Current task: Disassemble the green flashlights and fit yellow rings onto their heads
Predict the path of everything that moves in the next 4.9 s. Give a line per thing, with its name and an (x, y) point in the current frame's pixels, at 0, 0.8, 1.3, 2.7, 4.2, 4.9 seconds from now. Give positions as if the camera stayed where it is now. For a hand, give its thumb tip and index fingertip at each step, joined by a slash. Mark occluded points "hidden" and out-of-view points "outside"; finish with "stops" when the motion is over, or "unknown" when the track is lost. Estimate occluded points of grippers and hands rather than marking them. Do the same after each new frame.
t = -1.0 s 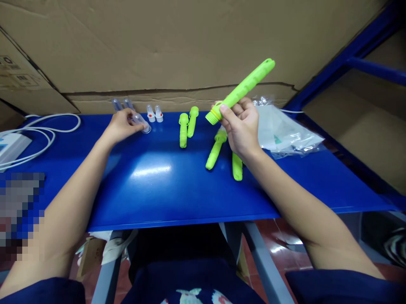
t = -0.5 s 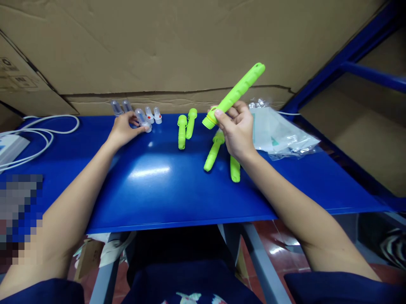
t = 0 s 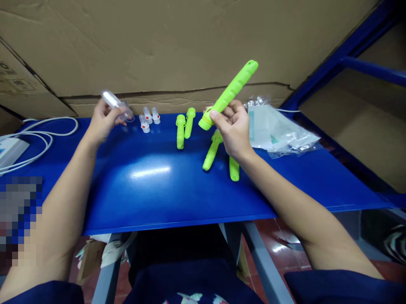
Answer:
green flashlight body: (230, 94) (222, 98) (214, 102) (191, 133) stops
green flashlight body: (212, 151) (212, 151) (212, 151) (212, 151) (214, 114) (203, 121)
clear plastic dome cover: (114, 102) (145, 121) (120, 117) hidden (116, 119) (116, 119)
clear plastic dome cover: hidden hidden hidden hidden (181, 138) (178, 148)
small white LED module: (145, 124) (148, 113) stops
left hand: (135, 109)/(124, 109) (154, 128)/(148, 120) (126, 127)/(114, 120) (137, 123)/(138, 115) (188, 138)/(182, 147) (185, 123)/(185, 155)
right hand: (208, 112)/(216, 104) (205, 115)/(213, 109) (196, 121)/(206, 113) (229, 130)/(216, 125) (192, 118)/(200, 128) (197, 115)/(201, 122)

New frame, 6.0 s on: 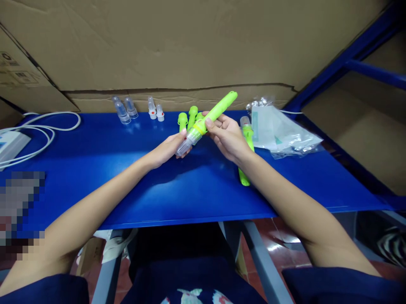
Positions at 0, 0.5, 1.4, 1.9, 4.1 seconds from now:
green flashlight body: (214, 114) (237, 100) (229, 103) (230, 103) (219, 122)
clear plastic dome cover: (185, 147) (184, 135) (149, 121) (127, 102) hidden
small white LED module: (189, 142) (186, 130) (151, 126) (151, 110) (151, 110)
left hand: (195, 125)/(191, 147) (189, 126)/(186, 133) (154, 121)/(147, 111) (156, 115)/(153, 109) unknown
right hand: (203, 119)/(203, 115) (224, 103)/(228, 100) (215, 109)/(220, 106) (215, 109)/(219, 106) (212, 128)/(208, 120)

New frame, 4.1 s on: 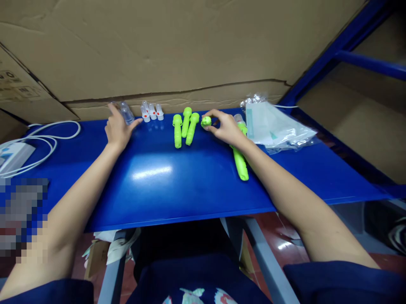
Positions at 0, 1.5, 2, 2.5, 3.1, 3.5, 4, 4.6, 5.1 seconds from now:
green flashlight body: hidden (244, 139) (236, 132) (225, 120) (207, 125) (199, 138) (193, 126) (206, 114) (210, 112)
clear plastic dome cover: hidden hidden hidden hidden hidden (158, 160) (164, 154) (168, 149) (150, 129)
small white LED module: hidden hidden hidden hidden hidden hidden hidden (172, 144) (153, 128)
right hand: (206, 127)/(201, 120) (239, 106)/(240, 107) unknown

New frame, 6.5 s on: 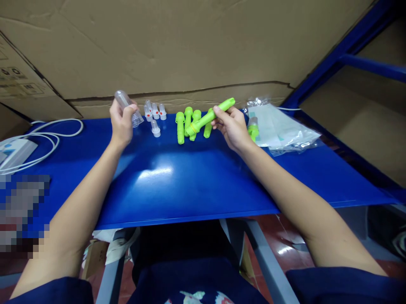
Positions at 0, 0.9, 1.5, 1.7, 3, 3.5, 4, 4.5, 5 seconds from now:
green flashlight body: (210, 117) (208, 117) hidden (209, 117) (209, 123) (199, 121) stops
green flashlight body: (252, 133) (252, 133) (252, 133) (252, 133) (252, 133) (250, 147) (232, 150) (224, 149) (202, 146)
clear plastic dome cover: (126, 103) (153, 131) (129, 122) (122, 122) stops
clear plastic dome cover: (253, 121) (253, 121) (253, 121) (253, 121) (253, 121) (235, 124) (220, 126) (199, 125) (182, 147)
small white LED module: (155, 128) (157, 119) stops
small white LED module: hidden hidden hidden hidden hidden hidden (222, 129) (204, 128) (187, 147)
left hand: (165, 125)/(162, 120) (161, 130)/(158, 126) (135, 128)/(127, 125) (133, 124)/(121, 130) (178, 143)/(182, 135) (177, 143)/(178, 128) (177, 140)/(177, 129) (182, 141)/(188, 123) (186, 153)/(183, 143)
right hand: (209, 104)/(215, 112) (206, 108)/(214, 113) (206, 109)/(214, 113) (205, 108)/(214, 114) (222, 128)/(209, 120) (239, 122)/(247, 113) (218, 140)/(224, 121) (209, 143)/(208, 127) (195, 151)/(206, 155)

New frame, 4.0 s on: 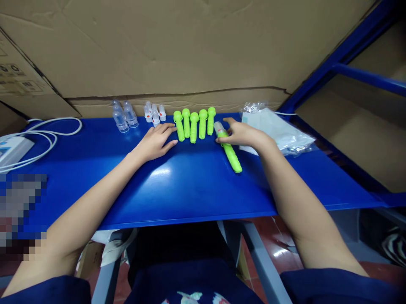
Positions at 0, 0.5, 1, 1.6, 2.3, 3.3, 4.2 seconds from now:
green flashlight body: (230, 152) (225, 152) (202, 147) (194, 133) (199, 125) (210, 116) (209, 119)
clear plastic dome cover: (219, 128) (199, 127) (182, 148) (172, 139) (169, 135) (147, 126) (148, 120)
small white LED module: (221, 132) (203, 130) (185, 148) (175, 138) (173, 135) (156, 124) (152, 130)
left hand: (176, 141)/(177, 130) (181, 143)/(187, 125) (185, 154)/(182, 145) (180, 145)/(177, 134) (178, 141)/(174, 131) (155, 128)/(150, 119) (153, 124)/(149, 112)
right hand: (217, 142)/(223, 124) (208, 145)/(207, 129) (194, 153)/(205, 157) (203, 119)/(208, 128) (205, 121)/(210, 119) (215, 111)/(219, 111) (211, 115)/(218, 111)

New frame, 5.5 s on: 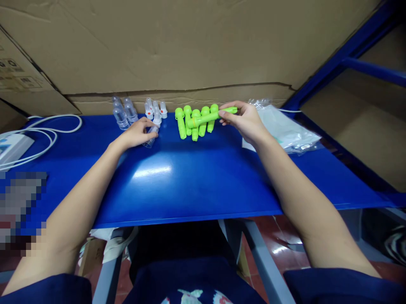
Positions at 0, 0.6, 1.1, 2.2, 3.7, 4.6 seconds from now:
green flashlight body: (212, 117) (211, 118) (211, 117) (211, 118) (196, 125) (200, 128)
clear plastic dome cover: (151, 137) (152, 133) (139, 127) hidden (113, 120) (113, 120)
left hand: (158, 135)/(158, 131) (156, 127)/(158, 116) (149, 128)/(145, 118) (143, 118)/(135, 109) (188, 140)/(176, 125) (193, 148)/(182, 133)
right hand: (213, 114)/(219, 110) (212, 115)/(219, 111) (213, 115)/(220, 110) (211, 115)/(219, 111) (208, 120)/(207, 119) (207, 116)/(211, 119)

